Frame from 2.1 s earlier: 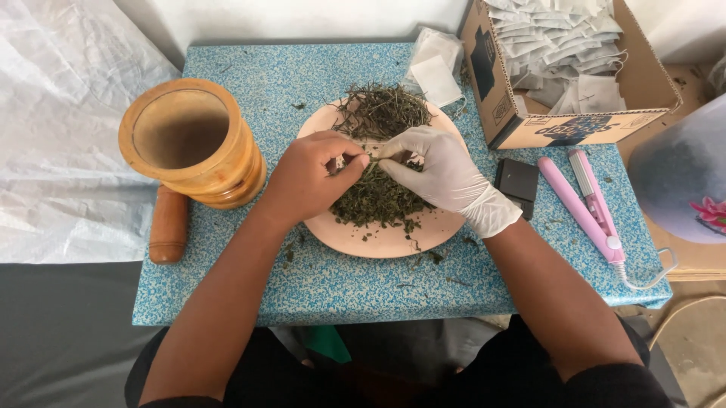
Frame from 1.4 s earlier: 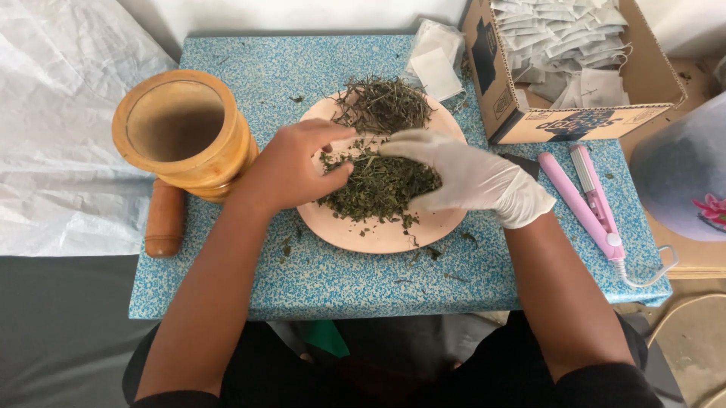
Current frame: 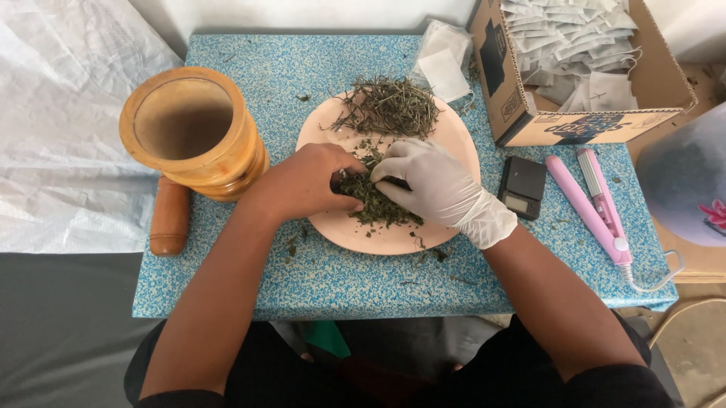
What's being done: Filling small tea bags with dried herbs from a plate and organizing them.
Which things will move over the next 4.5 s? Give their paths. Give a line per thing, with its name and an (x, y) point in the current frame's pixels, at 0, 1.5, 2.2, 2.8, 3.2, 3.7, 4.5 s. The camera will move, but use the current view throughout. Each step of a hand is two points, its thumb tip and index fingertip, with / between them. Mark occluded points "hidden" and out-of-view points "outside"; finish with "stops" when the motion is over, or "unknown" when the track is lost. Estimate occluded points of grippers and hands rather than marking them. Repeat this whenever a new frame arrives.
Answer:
left hand: (361, 203)/(361, 171) (357, 153)/(369, 150) (358, 159)/(364, 115) (365, 159)/(375, 150) (365, 155)/(375, 150) (355, 149)/(366, 145) (358, 151)/(373, 145)
right hand: (379, 185)/(378, 182) (382, 170)/(375, 164) (392, 150)/(379, 146) (385, 155)/(384, 108) (384, 156)/(382, 108) (388, 152)/(381, 122) (380, 148)/(377, 142)

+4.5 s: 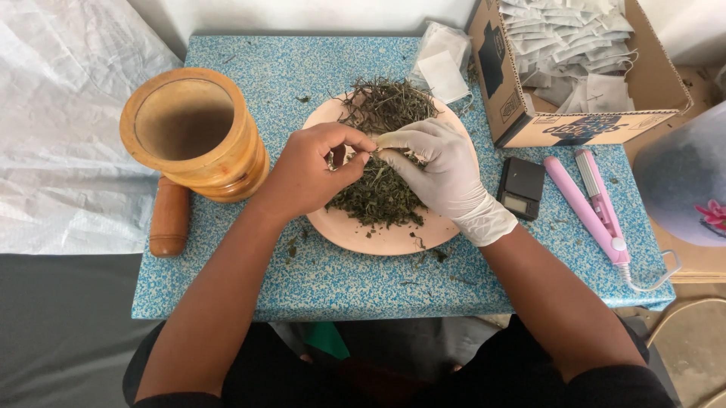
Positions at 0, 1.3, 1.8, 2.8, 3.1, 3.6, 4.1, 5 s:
pile of dried green herb leaves: (377, 196) (377, 196) (398, 196) (405, 191) stops
thin dried herb stem: hidden hidden hidden (390, 142) (382, 136) (386, 130) (387, 122) (371, 130)
left hand: (358, 151)/(374, 145) (396, 182)/(373, 157) (376, 154)/(371, 159) (379, 142)/(377, 131) (366, 136)/(363, 126) (366, 137)/(362, 125) (368, 137)/(361, 119) (359, 119)/(344, 101)
right hand: (380, 149)/(377, 142) (408, 148)/(387, 140) (404, 175)/(394, 163) (404, 148)/(395, 138) (397, 147)/(390, 132) (401, 128)/(396, 123) (399, 104)/(398, 101) (380, 148)/(384, 140)

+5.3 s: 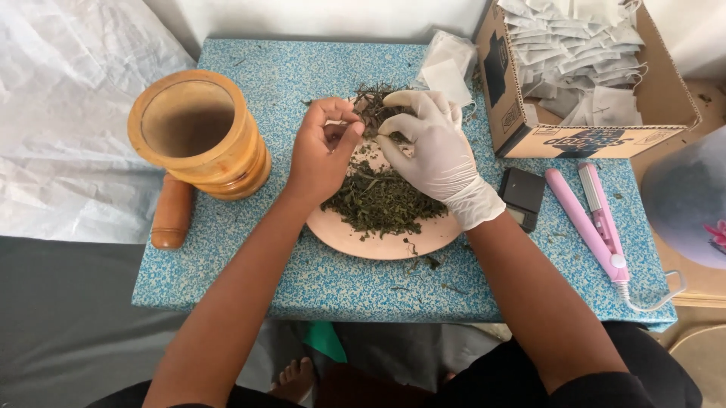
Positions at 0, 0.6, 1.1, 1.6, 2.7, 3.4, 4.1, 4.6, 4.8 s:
small dried herb sprig: hidden hidden hidden hidden hidden hidden (368, 172) (379, 173) (383, 172)
left hand: (356, 125)/(347, 111) (380, 154)/(371, 158) (394, 212)/(384, 161) (384, 211)/(377, 173) (375, 191)/(376, 171) (365, 177)/(379, 164) (365, 181)/(384, 140) (374, 177)/(386, 139) (372, 177)/(383, 147)
right hand: (383, 137)/(384, 136) (420, 112)/(427, 110) (425, 150)/(405, 141) (402, 211)/(390, 166) (398, 184)/(389, 170) (404, 182)/(397, 170) (398, 181)/(391, 165) (389, 174)/(384, 169) (396, 175)/(394, 172)

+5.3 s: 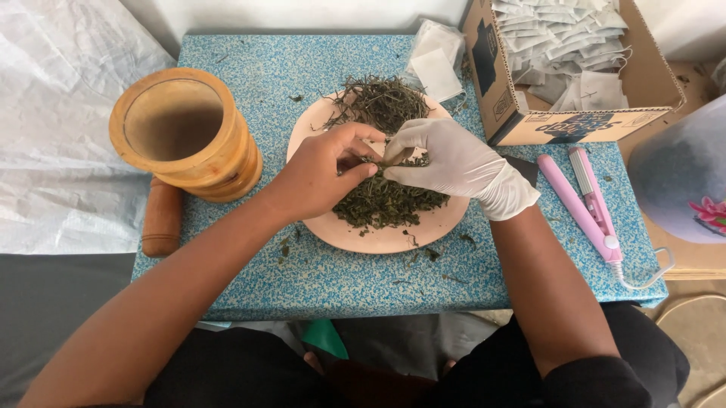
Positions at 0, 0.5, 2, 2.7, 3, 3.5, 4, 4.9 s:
small dried herb sprig: hidden hidden hidden hidden hidden hidden (369, 178) (373, 163)
left hand: (369, 165)/(380, 136) (366, 165)/(376, 125) (369, 156)/(375, 147) (357, 155)/(364, 131) (337, 181)/(345, 166) (335, 191)/(340, 175) (340, 178)/(348, 168) (363, 162)/(367, 164)
right hand: (388, 175)/(384, 165) (389, 169)/(384, 158) (399, 111)/(398, 101) (387, 156)/(383, 151) (381, 180)/(367, 167) (379, 183)/(372, 180) (379, 179)/(374, 174) (378, 169)/(372, 163)

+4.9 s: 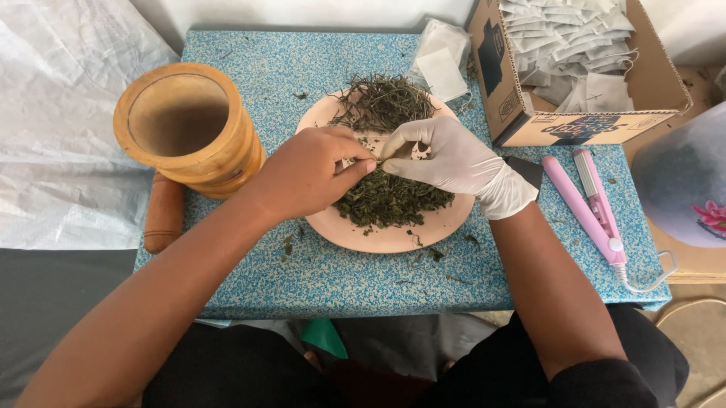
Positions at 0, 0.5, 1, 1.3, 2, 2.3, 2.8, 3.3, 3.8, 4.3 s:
pile of dried green herb leaves: (389, 197) (389, 197) (389, 197) (389, 197) (389, 197) (389, 197) (389, 197) (402, 191) (397, 194) (394, 193)
small dried herb sprig: (379, 162) (377, 158) (377, 147) (377, 142) (385, 122) hidden hidden hidden hidden hidden
left hand: (369, 160)/(373, 162) (372, 151)/(373, 159) (364, 145)/(370, 150) (365, 142)/(372, 147) (373, 150)/(378, 120) (393, 189)/(390, 150) (393, 199)/(394, 164) (384, 190)/(387, 167) (370, 190)/(382, 171) (375, 171)/(386, 156)
right hand: (383, 168)/(378, 162) (383, 167)/(377, 160) (380, 163)/(377, 149) (383, 149)/(378, 143) (387, 123)/(386, 120) (416, 94)/(415, 94) (403, 146)/(398, 131) (410, 175)/(405, 166) (410, 175)/(400, 167) (408, 166)/(398, 159)

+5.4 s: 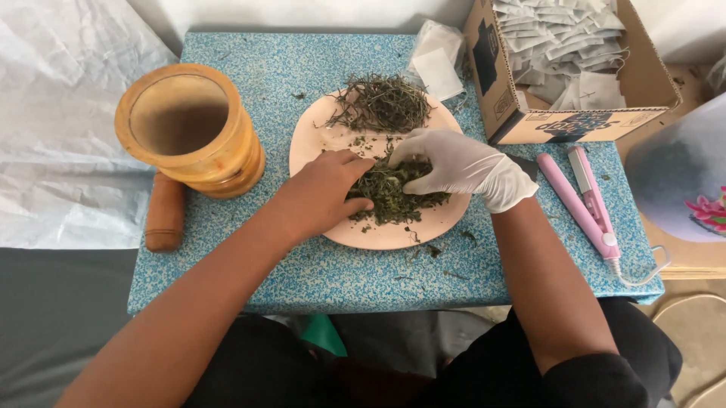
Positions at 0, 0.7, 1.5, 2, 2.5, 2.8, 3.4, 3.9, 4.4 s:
left hand: (368, 201)/(370, 163) (373, 216)/(368, 161) (370, 196)/(372, 158) (363, 186)/(373, 166) (369, 197)/(371, 162) (366, 194)/(372, 168) (368, 198)/(367, 170) (372, 168)/(374, 155) (370, 167)/(373, 155)
right hand: (404, 188)/(387, 166) (396, 177)/(392, 161) (402, 165)/(385, 147) (400, 173)/(388, 162) (401, 169)/(385, 147) (390, 197)/(374, 161) (397, 175)/(389, 157) stops

